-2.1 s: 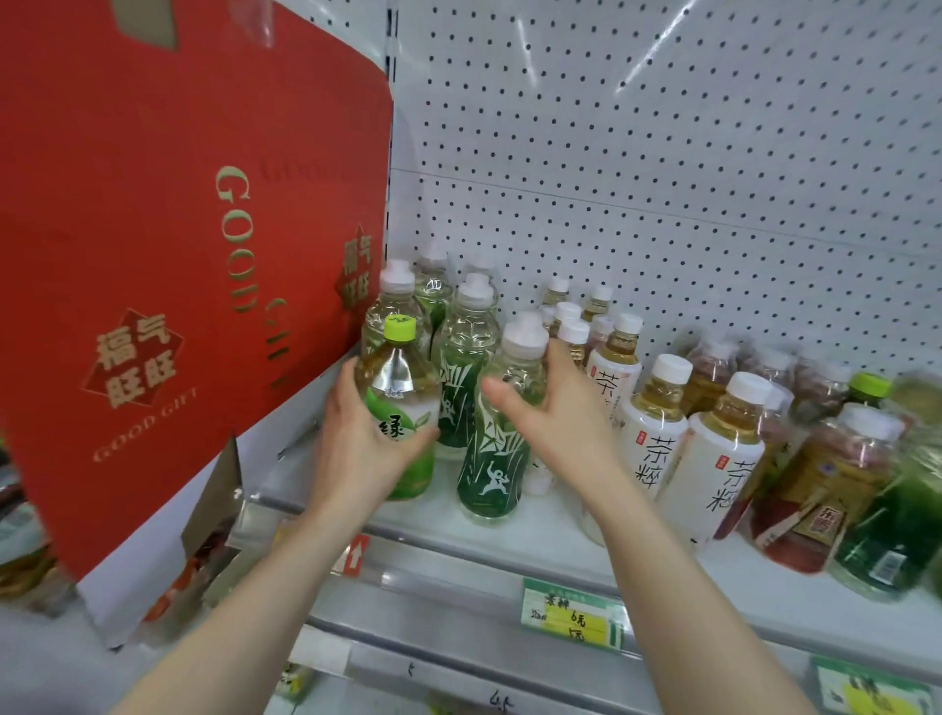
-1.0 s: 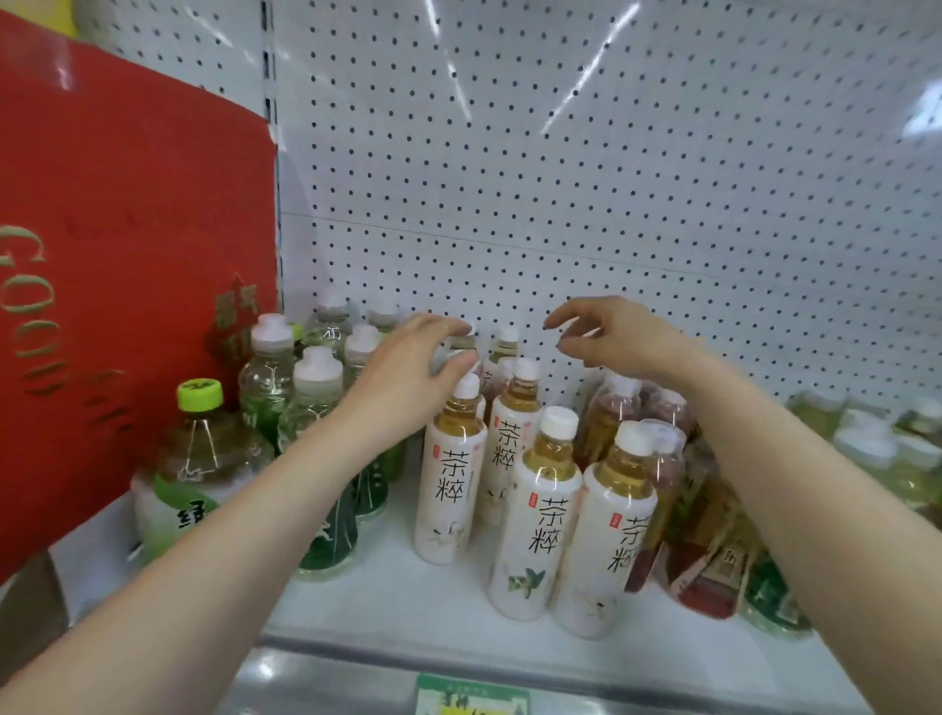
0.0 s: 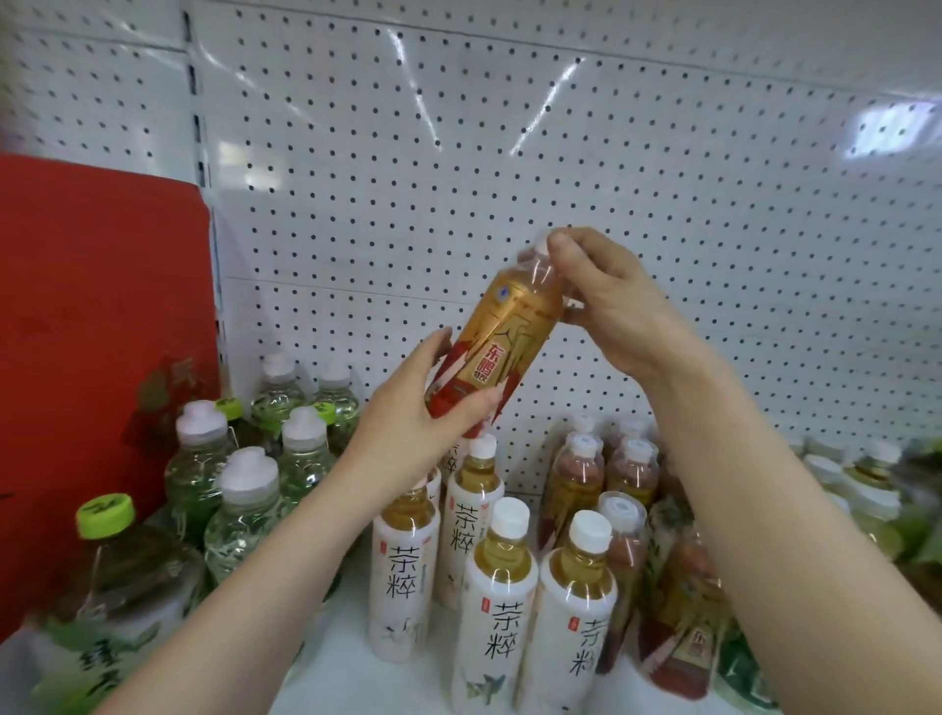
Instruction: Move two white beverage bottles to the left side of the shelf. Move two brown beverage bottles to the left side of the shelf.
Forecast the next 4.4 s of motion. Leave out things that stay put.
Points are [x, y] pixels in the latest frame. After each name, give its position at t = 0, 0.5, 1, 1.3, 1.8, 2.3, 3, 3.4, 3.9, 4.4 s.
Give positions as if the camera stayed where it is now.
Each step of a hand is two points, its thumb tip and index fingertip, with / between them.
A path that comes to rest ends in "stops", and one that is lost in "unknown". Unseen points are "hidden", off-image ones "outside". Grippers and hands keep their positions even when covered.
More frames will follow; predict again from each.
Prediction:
gold and red energy drink bottle: [497, 342] [364, 378] [343, 392] [351, 398] [351, 397] [345, 425] [286, 497] [262, 637] [240, 650] [243, 645]
gold and red energy drink bottle: hidden hidden hidden hidden [416, 434] [421, 439] [441, 463] [370, 637] [338, 660] [338, 660]
slim white-label tea bottle: [403, 568] [403, 568] [403, 568] [403, 568] [403, 568] [403, 568] [403, 568] [403, 568] [403, 568] [386, 527]
slim white-label tea bottle: [469, 516] [462, 536] [453, 477] [432, 469] [432, 469] [432, 469] hidden hidden hidden hidden
slim white-label tea bottle: [417, 449] [417, 449] [417, 449] [426, 475] outside stops
left hand: [508, 396]/[461, 326] [378, 400]/[372, 376] [357, 415]/[351, 377] [363, 422]/[356, 382] [362, 422]/[355, 383] [371, 437]/[356, 405] [309, 533]/[305, 467] [282, 689]/[261, 592] outside/[232, 603] [254, 711]/[242, 597]
right hand: [552, 240]/[535, 250] [474, 498]/[457, 438] [456, 437]/[446, 406] [426, 464]/[416, 435] [433, 433]/[433, 406] [412, 419]/[418, 399] [483, 286]/[469, 320] [367, 525]/[383, 506] [383, 481]/[405, 428] [380, 487]/[393, 439]

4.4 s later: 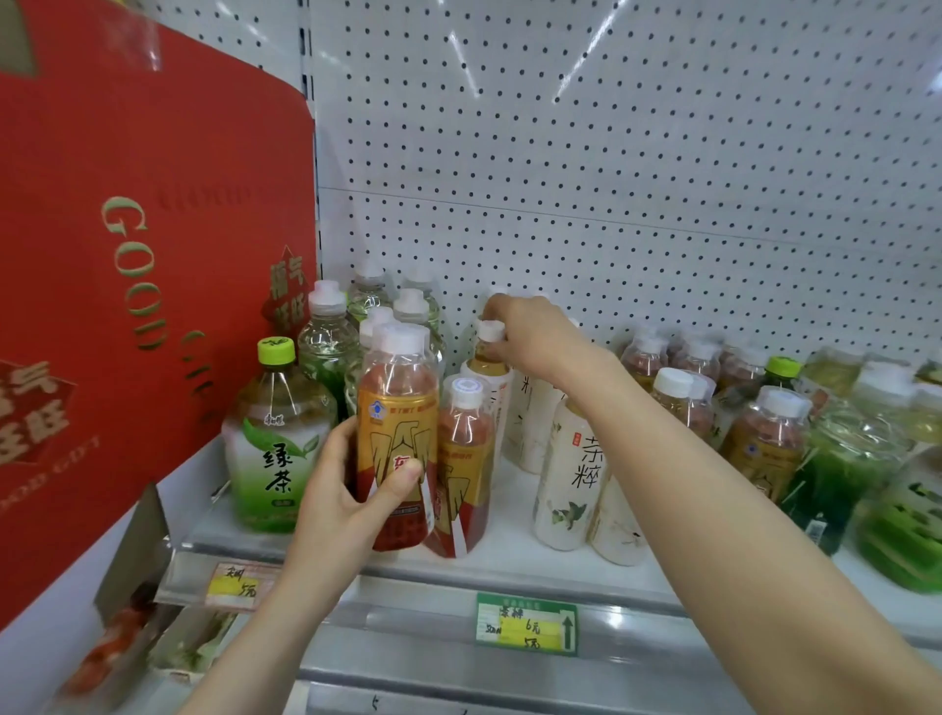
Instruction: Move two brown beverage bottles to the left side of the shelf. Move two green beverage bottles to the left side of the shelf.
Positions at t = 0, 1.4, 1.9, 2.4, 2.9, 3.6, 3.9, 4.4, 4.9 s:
gold and red energy drink bottle: [397, 439] [391, 439] [391, 448] [393, 450] [394, 461] [402, 474] [402, 474] [389, 479] [581, 492]
gold and red energy drink bottle: [461, 467] [461, 467] [461, 467] [461, 467] [461, 467] [461, 467] [461, 467] [487, 471] [757, 551]
slim white-label tea bottle: [487, 383] [478, 365] [493, 350] hidden hidden hidden hidden hidden hidden
white-label tea bottle with leaf print: [571, 472] [571, 472] [571, 472] [498, 397] [509, 362] stops
slim white-label tea bottle: [640, 479] [640, 479] [640, 479] [640, 479] [637, 472] [506, 415] [529, 423] stops
left hand: [419, 471]/[385, 416] [415, 467]/[378, 416] [416, 479]/[377, 424] [419, 483]/[379, 427] [418, 496]/[379, 439] [427, 506]/[388, 449] [424, 506]/[390, 448] [415, 500]/[387, 452] [613, 535]/[566, 462]
right hand: [481, 352]/[488, 318] [474, 341]/[477, 310] [497, 296]/[499, 292] [486, 376]/[501, 315] [637, 412]/[663, 366] [493, 351]/[532, 321] [526, 388]/[538, 379] [472, 460]/[492, 432] [747, 527]/[764, 488]

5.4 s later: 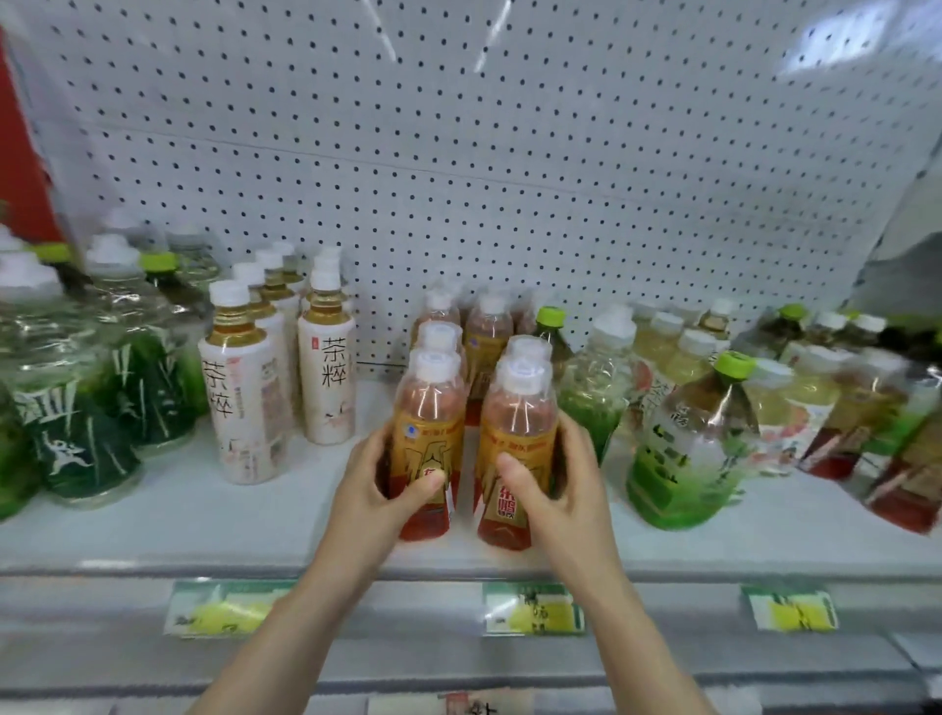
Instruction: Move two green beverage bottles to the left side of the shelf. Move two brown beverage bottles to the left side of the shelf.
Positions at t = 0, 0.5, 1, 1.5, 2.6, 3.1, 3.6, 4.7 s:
gold and red energy drink bottle: [425, 447] [435, 414] stops
gold and red energy drink bottle: [515, 454] [521, 461] [527, 457] [529, 454] [404, 412] stops
large green tea bottle with lime cap: [549, 342] [549, 342] [549, 342] [571, 325] [536, 335] [465, 410] [331, 435] outside
green sports drink bottle with white cap: [596, 386] [596, 386] [596, 386] [596, 386] [596, 386] [595, 415] [499, 414] [80, 395]
left hand: [449, 475]/[413, 416] [451, 446]/[429, 386] [557, 471]/[527, 361] [556, 478]/[513, 366] [546, 412]/[498, 332] [467, 467]/[439, 406] [318, 499]/[315, 433] outside
right hand: [504, 457]/[533, 406] [502, 466]/[533, 408] [577, 301]/[571, 297] [581, 285]/[578, 271] [623, 206]/[607, 201] [569, 400]/[647, 366] [471, 410]/[512, 365] [55, 388]/[166, 322]

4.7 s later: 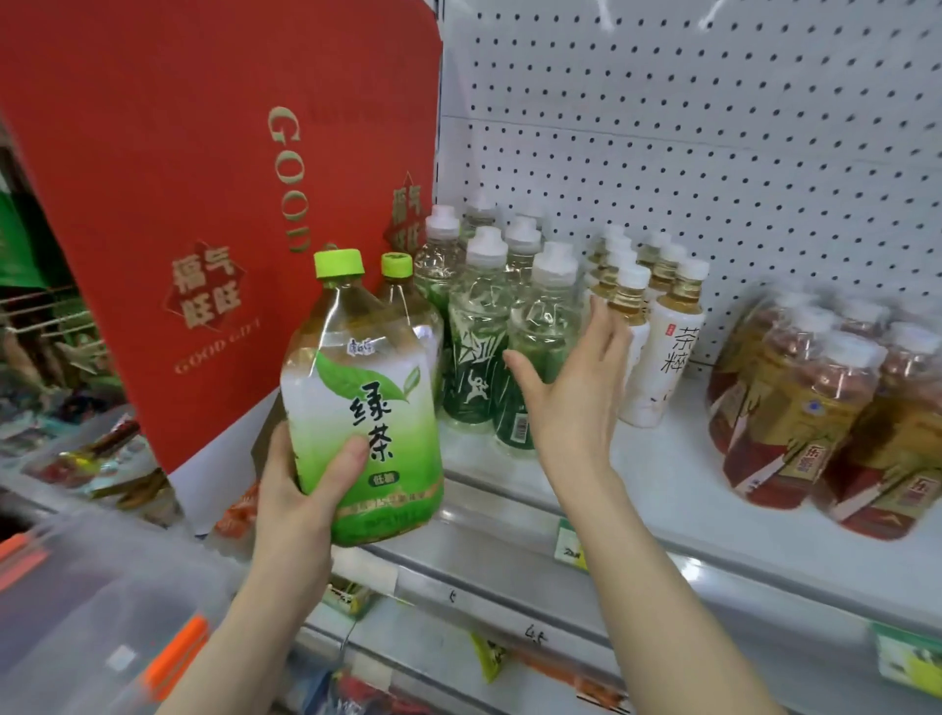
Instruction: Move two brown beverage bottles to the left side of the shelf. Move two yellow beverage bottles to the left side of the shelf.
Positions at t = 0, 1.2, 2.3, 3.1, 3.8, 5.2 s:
large green tea bottle with lime cap: [412, 317] [444, 343] outside outside outside outside
large green tea bottle with lime cap: [362, 405] [323, 424] outside outside outside outside
green sports drink bottle with white cap: [534, 354] [553, 351] stops
left hand: [367, 455]/[334, 405] [309, 486]/[306, 420] outside outside outside outside
right hand: [514, 345]/[593, 300] [413, 335]/[487, 256] unknown

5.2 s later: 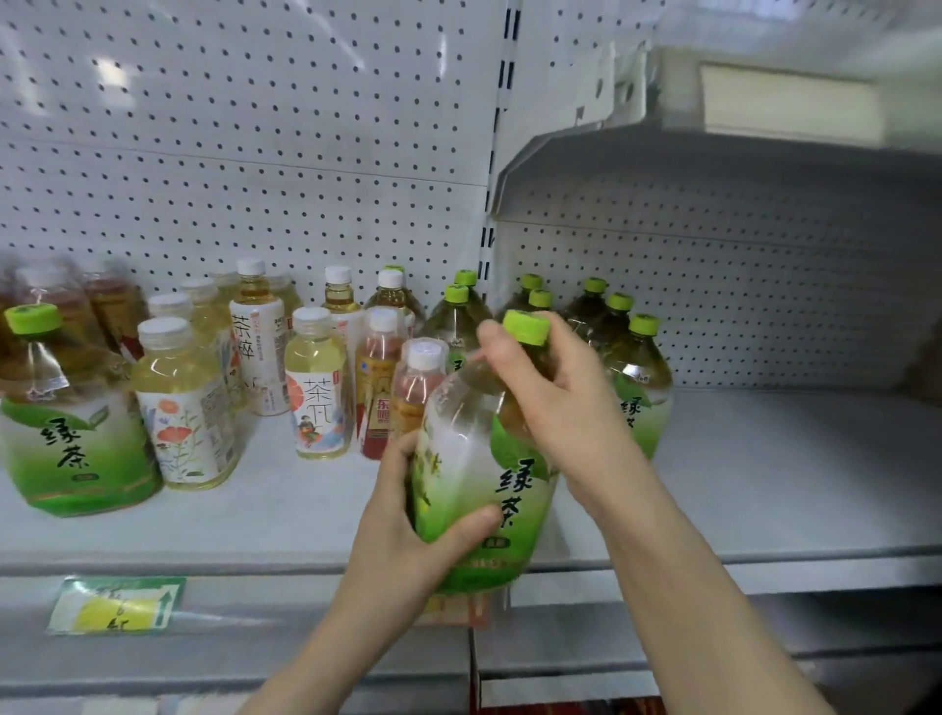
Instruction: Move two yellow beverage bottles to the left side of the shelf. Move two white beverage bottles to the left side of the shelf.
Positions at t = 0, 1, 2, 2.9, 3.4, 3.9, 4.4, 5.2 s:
large green tea bottle with lime cap: [486, 460] [527, 401] [529, 394] stops
gold and red energy drink bottle: [418, 391] [419, 427] [465, 425] outside outside outside [2, 314] [2, 314]
gold and red energy drink bottle: [380, 380] [380, 380] [381, 401] outside outside outside outside outside
left hand: [500, 522]/[446, 437] [441, 442]/[410, 378] [407, 402]/[372, 369] outside outside outside outside outside
right hand: [482, 327]/[480, 342] [525, 321]/[550, 305] [442, 431]/[478, 382] outside/[3, 432] outside outside/[8, 342] outside outside

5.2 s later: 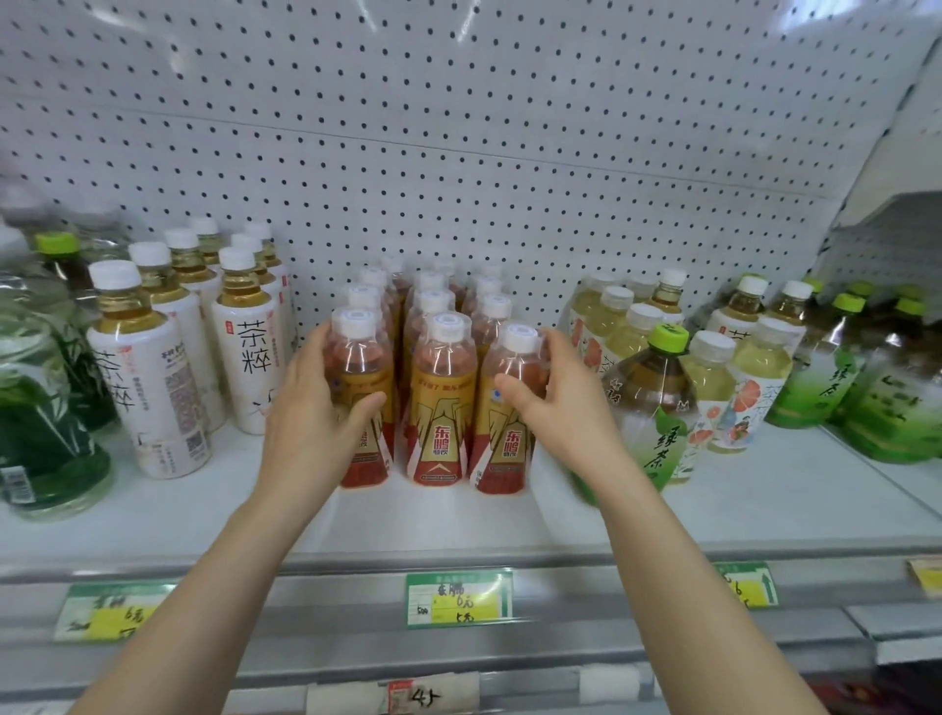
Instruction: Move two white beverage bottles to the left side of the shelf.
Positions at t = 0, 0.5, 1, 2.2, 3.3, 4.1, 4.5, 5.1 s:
gold and red energy drink bottle: [359, 401] [357, 401] [375, 401] [397, 402] stops
yellow drink bottle with fruit label: [702, 401] [702, 401] [702, 401] [762, 406] outside stops
yellow drink bottle with fruit label: [751, 386] [751, 386] [751, 386] [751, 386] [751, 386] [693, 411] [696, 433] [688, 437]
slim white-label tea bottle: [665, 302] [665, 302] [665, 302] [665, 302] [665, 302] [835, 418] [832, 417] [861, 435]
left hand: [386, 396]/[333, 319] [384, 394]/[333, 321] [402, 390]/[363, 342] [702, 419]/[660, 336] [660, 426]/[617, 346] [872, 419]/[822, 372] [791, 421]/[802, 362] [797, 429]/[762, 359]
right hand: [496, 374]/[519, 335] [478, 366]/[503, 324] [490, 349]/[508, 315] [697, 373]/[702, 345] [741, 266]/[736, 245] [784, 343]/[759, 352] [858, 319]/[812, 387] [849, 368]/[874, 358]

